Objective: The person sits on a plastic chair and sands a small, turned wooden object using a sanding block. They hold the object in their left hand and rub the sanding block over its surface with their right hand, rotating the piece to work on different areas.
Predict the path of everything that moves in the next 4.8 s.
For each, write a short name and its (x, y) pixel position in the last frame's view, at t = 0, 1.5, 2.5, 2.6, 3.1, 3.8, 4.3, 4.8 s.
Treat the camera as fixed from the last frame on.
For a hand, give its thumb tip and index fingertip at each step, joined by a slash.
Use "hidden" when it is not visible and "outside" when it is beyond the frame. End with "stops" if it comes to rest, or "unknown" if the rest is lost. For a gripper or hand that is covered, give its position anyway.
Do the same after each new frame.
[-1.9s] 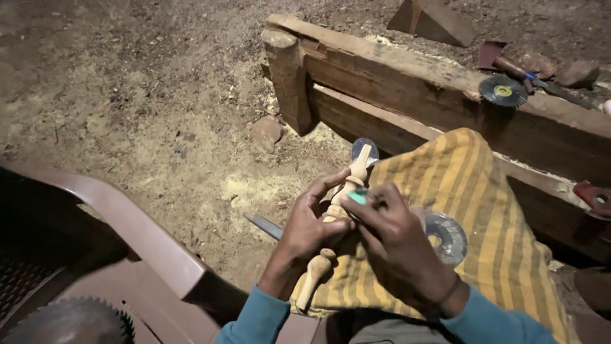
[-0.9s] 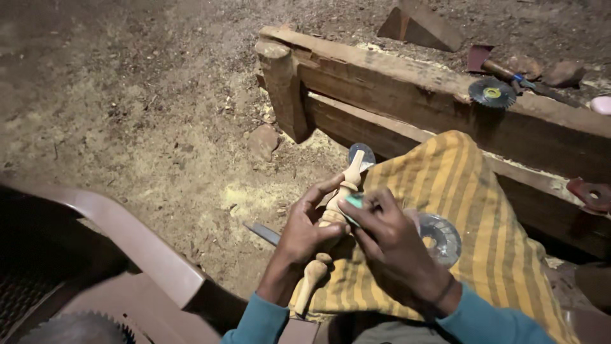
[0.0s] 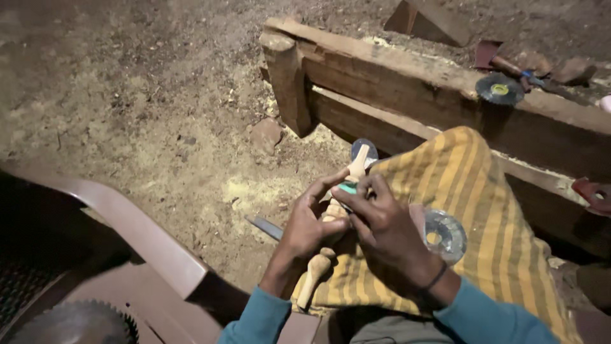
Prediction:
green-backed sandpaper: (347, 190) (359, 209) (361, 203) (357, 199) (375, 199) (363, 202) (363, 213) (353, 197)
right hand: (354, 216)/(338, 192) (360, 231)/(345, 206) (364, 230)/(347, 203) (362, 225)/(346, 199) (384, 215)/(372, 195) (371, 219)/(359, 193) (359, 232)/(349, 199) (358, 224)/(345, 192)

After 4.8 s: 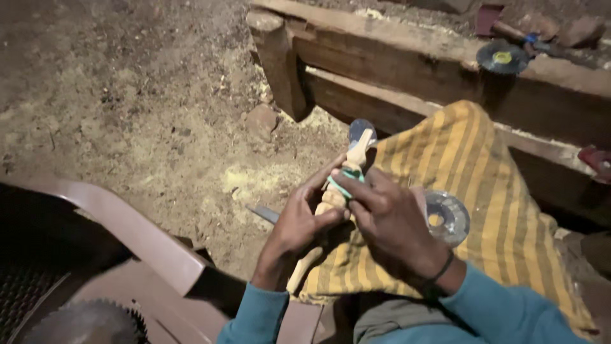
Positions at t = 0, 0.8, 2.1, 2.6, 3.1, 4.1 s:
turned wooden spindle: (329, 205) (328, 207) (329, 206) (326, 204) (314, 189) (439, 152)
green-backed sandpaper: (347, 182) (357, 192) (349, 184) (365, 202) (397, 180) (469, 175)
left hand: (346, 217)/(344, 157) (344, 218)/(344, 160) (338, 217)/(342, 161) (343, 213)/(334, 168) (325, 194)/(310, 172) (408, 124)/(433, 121)
right hand: (354, 209)/(338, 176) (352, 217)/(338, 181) (352, 209)/(339, 174) (372, 219)/(354, 188) (382, 199)/(389, 157) (433, 207)/(437, 144)

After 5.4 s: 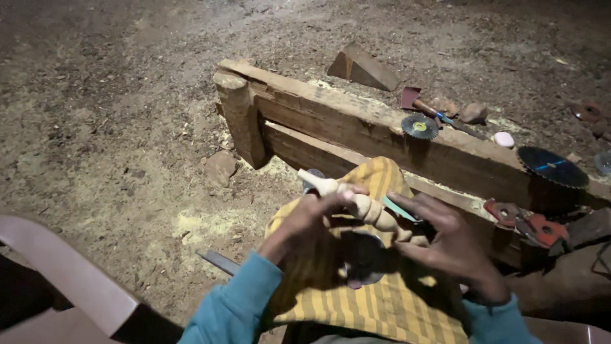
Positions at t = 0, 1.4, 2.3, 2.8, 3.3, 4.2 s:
turned wooden spindle: (370, 211) (336, 222) (267, 238) (258, 232) (258, 235) (283, 231)
green-backed sandpaper: (401, 208) (396, 193) (336, 216) (325, 220) (303, 217) (314, 211)
left hand: (345, 190)/(359, 193) (336, 183)/(353, 190) (300, 236)/(290, 217) (287, 226)/(281, 212) (290, 229)/(280, 214) (292, 228)/(286, 200)
right hand: (399, 249)/(393, 194) (398, 199)/(396, 187) (334, 226)/(329, 204) (322, 225)/(316, 209) (302, 229)/(296, 205) (321, 229)/(312, 204)

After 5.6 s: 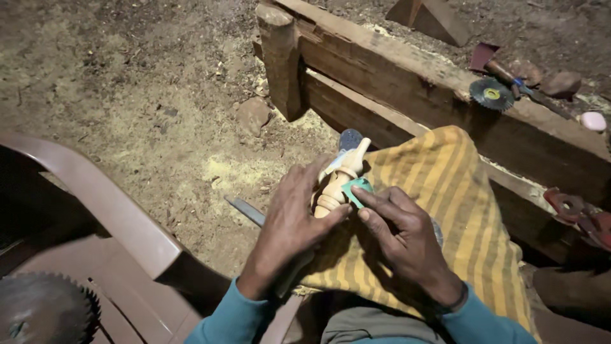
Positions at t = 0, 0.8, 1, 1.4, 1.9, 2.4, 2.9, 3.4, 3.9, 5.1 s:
green-backed sandpaper: (357, 190) (339, 183) (352, 199) (344, 181) (354, 201) (347, 180) (349, 185) (381, 193) (346, 181) (353, 190)
left hand: (345, 211)/(329, 161) (336, 220)/(347, 156) (335, 223)/(348, 158) (335, 225)/(348, 161) (336, 227)/(351, 159) (337, 222)/(351, 158) (337, 218)/(350, 155) (338, 221)/(348, 153) (338, 223)/(349, 157) (342, 226)/(349, 159)
right hand: (365, 212)/(357, 186) (347, 215)/(336, 191) (349, 217)/(339, 193) (352, 213)/(342, 190) (357, 216)/(347, 193) (354, 205)/(345, 183) (356, 205)/(348, 183) (389, 184)/(373, 183) (360, 198)/(359, 181) (359, 207)/(353, 185)

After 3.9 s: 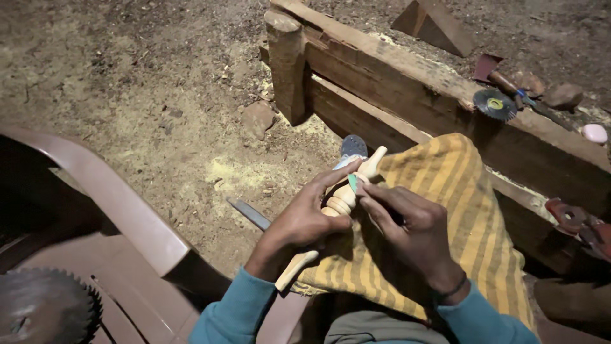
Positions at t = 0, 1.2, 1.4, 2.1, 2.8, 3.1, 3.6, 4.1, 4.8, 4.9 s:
turned wooden spindle: (333, 211) (335, 215) (336, 217) (340, 219) (342, 216) (341, 214) (340, 214) (342, 212) stops
green-backed sandpaper: (356, 185) (362, 194) (363, 197) (370, 198) (371, 193) (372, 191) (360, 179) (371, 188) (372, 185) (378, 188)
right hand: (369, 202)/(368, 185) (368, 211)/(363, 189) (369, 216)/(363, 190) (375, 212)/(372, 189) (376, 206)/(376, 188) (378, 201)/(376, 184) (377, 199)/(372, 179) (381, 204)/(375, 187) (385, 202)/(377, 181) (387, 201)/(381, 181)

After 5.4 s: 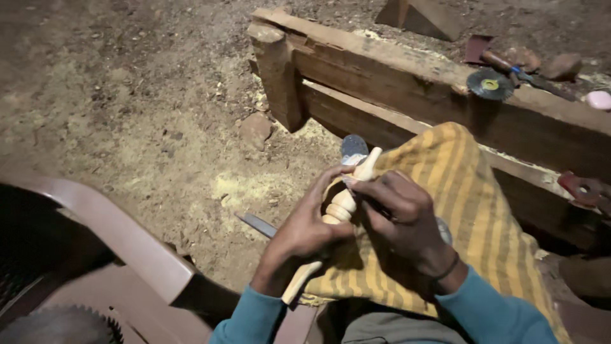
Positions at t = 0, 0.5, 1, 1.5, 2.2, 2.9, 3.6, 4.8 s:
green-backed sandpaper: (350, 183) (357, 189) (355, 189) (343, 184) (347, 185) (360, 184) (368, 191) (352, 184)
left hand: (350, 229)/(351, 167) (347, 227)/(352, 169) (345, 228)/(345, 170) (340, 231)/(344, 174) (340, 228)/(346, 174) (345, 225)/(351, 174) (347, 223)/(350, 178) (340, 224)/(344, 179)

